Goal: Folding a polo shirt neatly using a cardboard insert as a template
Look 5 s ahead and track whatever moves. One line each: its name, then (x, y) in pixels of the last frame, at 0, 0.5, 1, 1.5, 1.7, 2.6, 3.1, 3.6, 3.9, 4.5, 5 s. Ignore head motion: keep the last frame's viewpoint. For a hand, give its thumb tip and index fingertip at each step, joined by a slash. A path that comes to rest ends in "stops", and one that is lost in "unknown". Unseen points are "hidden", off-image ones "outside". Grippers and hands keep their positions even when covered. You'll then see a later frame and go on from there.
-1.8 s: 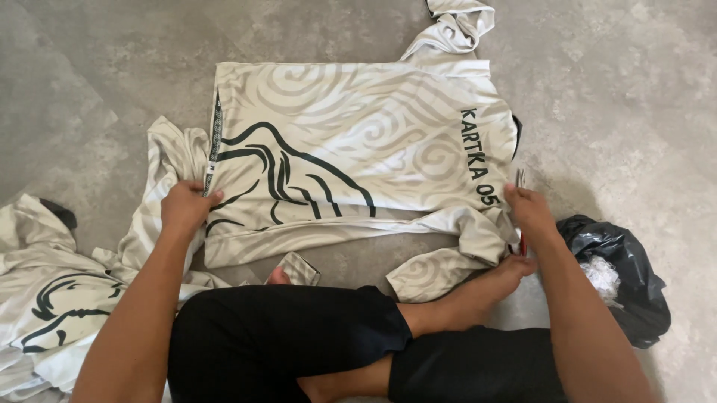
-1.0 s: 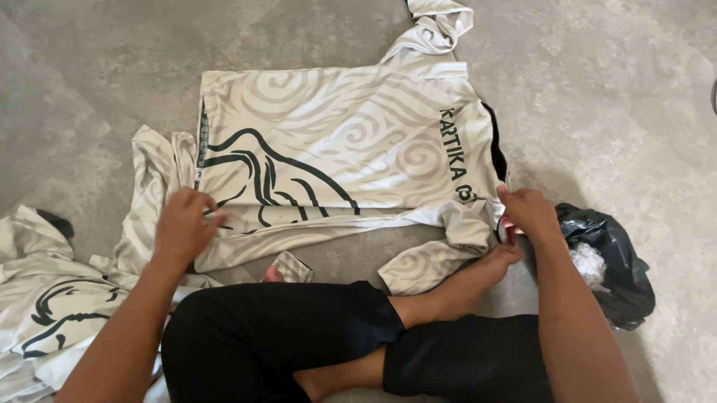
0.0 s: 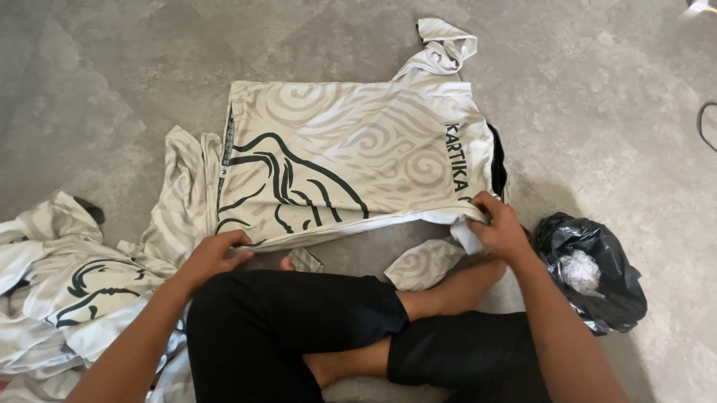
white patterned KARTIKA 05 polo shirt: (358, 162) (357, 177) (362, 122) (366, 119) (368, 125) (372, 160) (371, 163) (372, 165) (373, 166) (374, 162) (372, 160)
left hand: (254, 257)/(252, 245) (271, 241)/(269, 207) (288, 167)/(281, 129) (260, 200)/(267, 174) (252, 208)/(253, 198) (240, 210)/(226, 211) (226, 215)/(218, 215) (233, 224)/(224, 226) (233, 226)/(223, 227) (237, 213)/(221, 217) (225, 168)/(222, 177)
right hand: (472, 223)/(471, 209) (433, 226)/(446, 189) (439, 167)/(447, 132) (449, 220)/(466, 161) (481, 216)/(469, 188) (499, 222)/(505, 216) (502, 221)/(506, 217) (501, 221)/(507, 220) (493, 223)/(513, 212) (502, 208)/(510, 212) (518, 192)/(516, 200)

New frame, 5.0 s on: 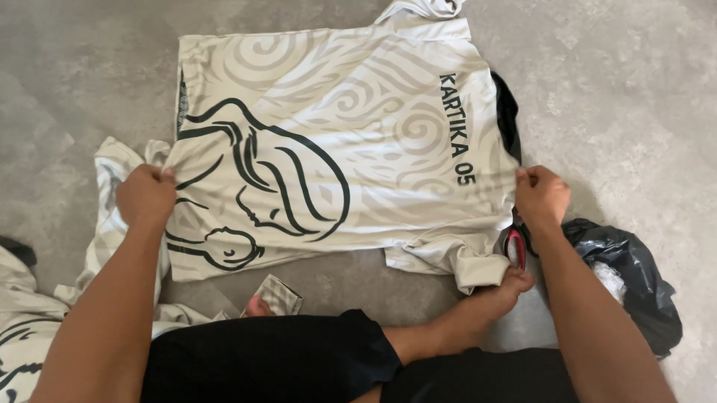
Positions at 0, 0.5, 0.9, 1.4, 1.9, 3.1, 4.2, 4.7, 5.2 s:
left hand: (165, 169)/(165, 179) (260, 236)/(231, 188) (257, 262)/(249, 207) (245, 260)/(241, 213) (242, 246)/(231, 200) (225, 277)/(217, 271) (187, 267)/(183, 259) (189, 260)/(184, 250) (174, 238)/(170, 233)
right hand: (522, 172)/(520, 180) (457, 208)/(469, 174) (454, 224)/(471, 182) (448, 222)/(468, 188) (434, 215)/(454, 181) (418, 245)/(436, 202) (456, 280)/(453, 239) (514, 233)/(504, 211) (515, 208)/(512, 202)

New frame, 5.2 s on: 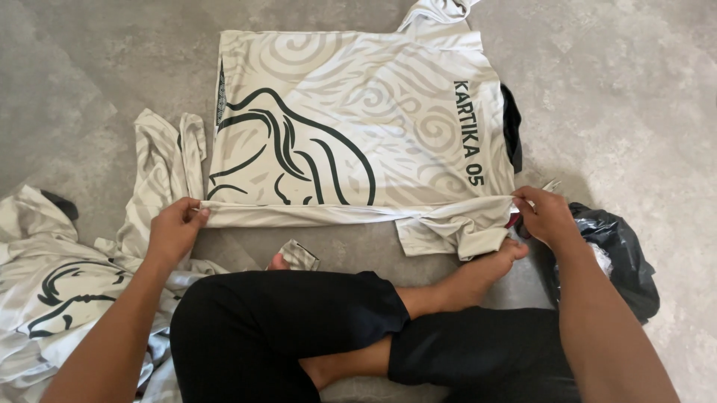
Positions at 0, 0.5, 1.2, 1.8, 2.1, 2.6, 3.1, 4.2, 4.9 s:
white patterned KARTIKA 05 polo shirt: (361, 132) (360, 127) (361, 122) stops
left hand: (205, 212)/(201, 208) (220, 180)/(209, 179) (226, 191)/(205, 175) (208, 188)/(200, 182) (211, 180)/(200, 175) (208, 179)/(200, 176) (214, 202)/(201, 195) (220, 167)/(209, 155) (203, 193)/(201, 195)
right hand: (516, 201)/(513, 197) (505, 192)/(513, 167) (509, 185)/(513, 180) (509, 180)/(517, 180) (494, 178)/(493, 159) (511, 162)/(512, 152) (510, 182)/(518, 183) (498, 164)/(498, 155) (512, 185)/(519, 191)

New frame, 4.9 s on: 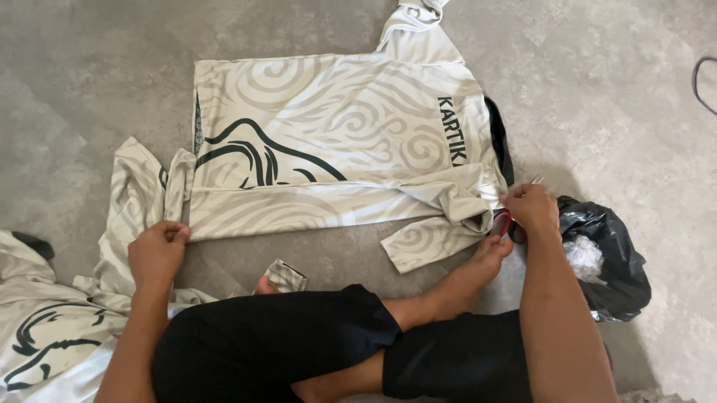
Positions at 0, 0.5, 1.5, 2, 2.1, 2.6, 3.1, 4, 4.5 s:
left hand: (186, 231)/(184, 232) (197, 230)/(184, 230) (201, 187)/(184, 174) (208, 229)/(188, 228) (205, 227)/(191, 228) (195, 226)/(188, 230) (252, 243)/(248, 198) (313, 185)/(318, 178) (229, 169)/(217, 161)
right hand: (502, 199)/(509, 204) (497, 188)/(502, 200) (476, 171)/(480, 166) (503, 191)/(510, 193) (497, 192)/(506, 193) (500, 196)/(516, 189) (482, 197)/(486, 194) (469, 197)/(464, 186) (477, 201)/(470, 187)

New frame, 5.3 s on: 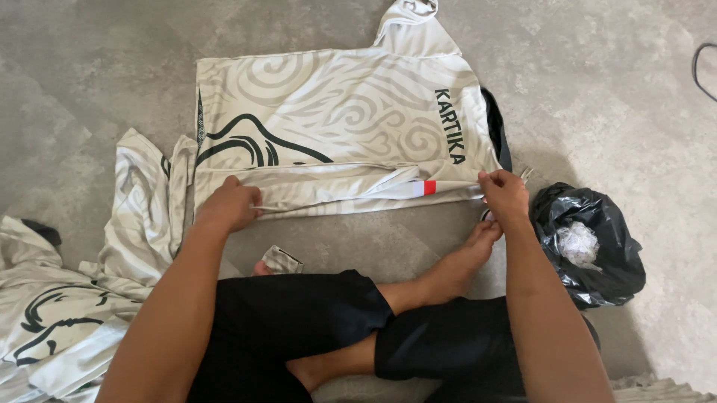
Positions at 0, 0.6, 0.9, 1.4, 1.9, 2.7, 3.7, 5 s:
left hand: (261, 214)/(258, 208) (253, 198)/(250, 197) (246, 191)/(240, 188) (231, 191)/(224, 189) (237, 196)/(220, 190) (239, 205)/(228, 193) (235, 193)/(222, 185) (236, 185)/(227, 182)
right hand: (480, 180)/(482, 183) (485, 182)/(495, 178) (486, 183)/(498, 173) (483, 183)/(494, 177) (461, 172)/(464, 154) (411, 171)/(407, 164) (404, 196)/(397, 178) (418, 160)/(414, 143)

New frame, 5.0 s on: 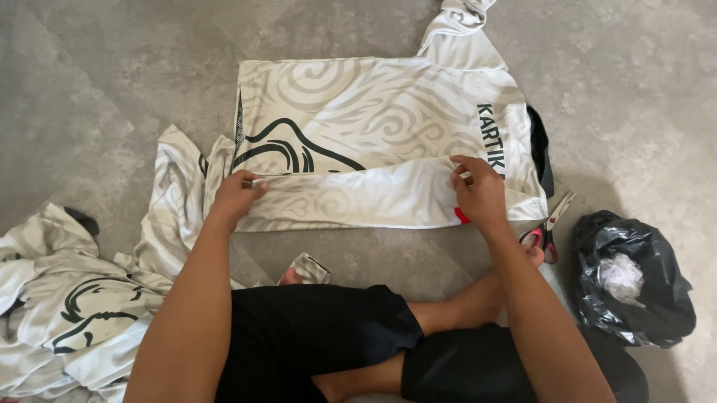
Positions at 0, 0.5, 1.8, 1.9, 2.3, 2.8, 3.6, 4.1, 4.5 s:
white patterned KARTIKA 05 polo shirt: (384, 143) (386, 143) (378, 148) (381, 148) (378, 145) (377, 148) (380, 144) (386, 169) (388, 178)
left hand: (267, 187)/(258, 182) (268, 188)/(261, 184) (258, 182)/(239, 177) (286, 187)/(263, 175) (307, 204)/(277, 168) (308, 204)/(275, 169) (298, 205)/(271, 168) (295, 223)/(271, 189) (290, 227)/(272, 193)
right hand: (455, 176)/(452, 158) (444, 154)/(443, 150) (483, 231)/(503, 200) (472, 237)/(485, 204) (479, 232)/(507, 200) (484, 233)/(515, 204) (496, 215)/(522, 207) (514, 233)/(522, 255) (511, 253)/(518, 276)

